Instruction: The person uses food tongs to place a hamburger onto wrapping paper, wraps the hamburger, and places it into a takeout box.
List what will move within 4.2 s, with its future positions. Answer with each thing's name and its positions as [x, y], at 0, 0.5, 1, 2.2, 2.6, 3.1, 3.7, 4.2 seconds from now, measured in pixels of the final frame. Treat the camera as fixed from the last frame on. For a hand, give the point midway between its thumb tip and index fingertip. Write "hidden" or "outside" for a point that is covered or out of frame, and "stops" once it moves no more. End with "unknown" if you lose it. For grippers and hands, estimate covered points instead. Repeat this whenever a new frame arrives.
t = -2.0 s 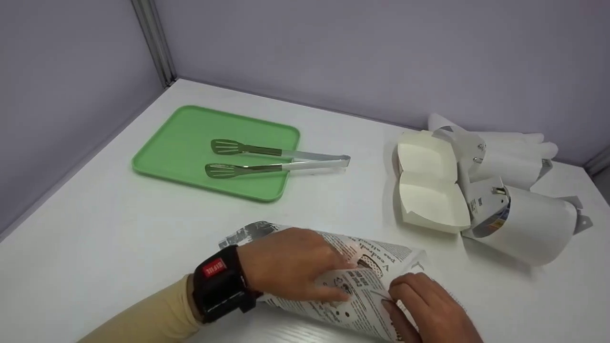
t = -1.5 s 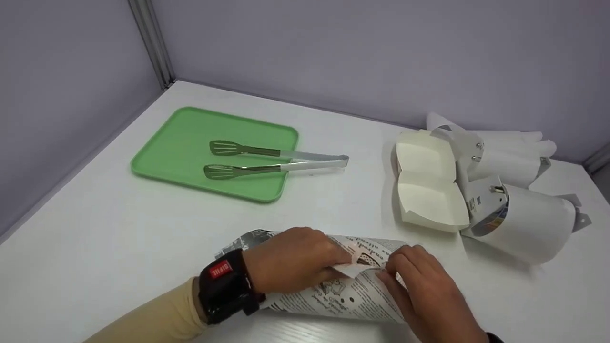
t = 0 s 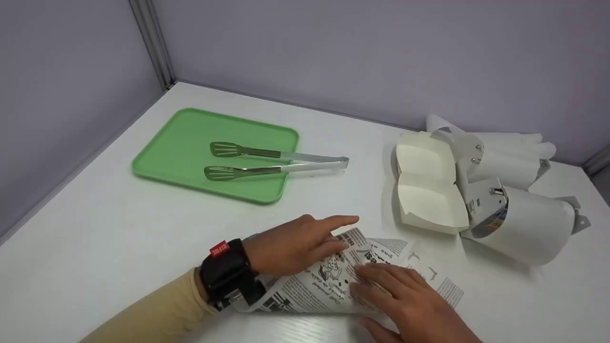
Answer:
left hand: [353, 231] [339, 231] [352, 272] [352, 279] stops
right hand: [352, 305] [349, 299] [353, 296] [440, 278] [450, 284] [442, 289] [434, 274] [447, 286]

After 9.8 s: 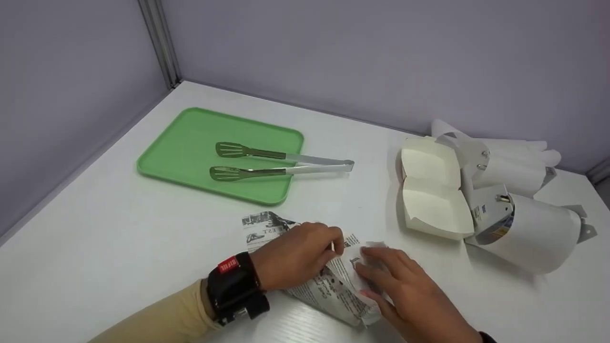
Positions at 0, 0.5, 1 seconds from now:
right hand: [358, 279] [343, 284] [341, 284]

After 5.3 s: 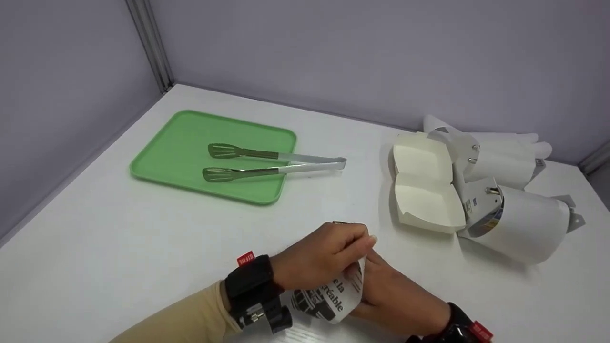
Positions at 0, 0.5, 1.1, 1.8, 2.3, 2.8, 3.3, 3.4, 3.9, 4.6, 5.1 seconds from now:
left hand: [365, 249] [361, 252] [363, 271] [364, 270] [361, 262] [358, 263] [359, 264] [359, 264] [352, 271] stops
right hand: [330, 283] [335, 279] [358, 245] [367, 255] [368, 255] [361, 259] [356, 269] [355, 272] [355, 274] [364, 268] [413, 232]

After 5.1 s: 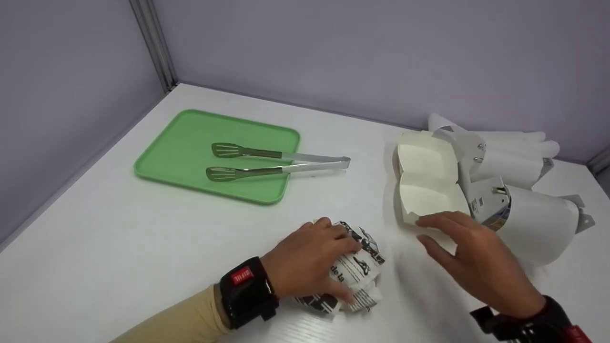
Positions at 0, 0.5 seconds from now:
right hand: [418, 232] [478, 207]

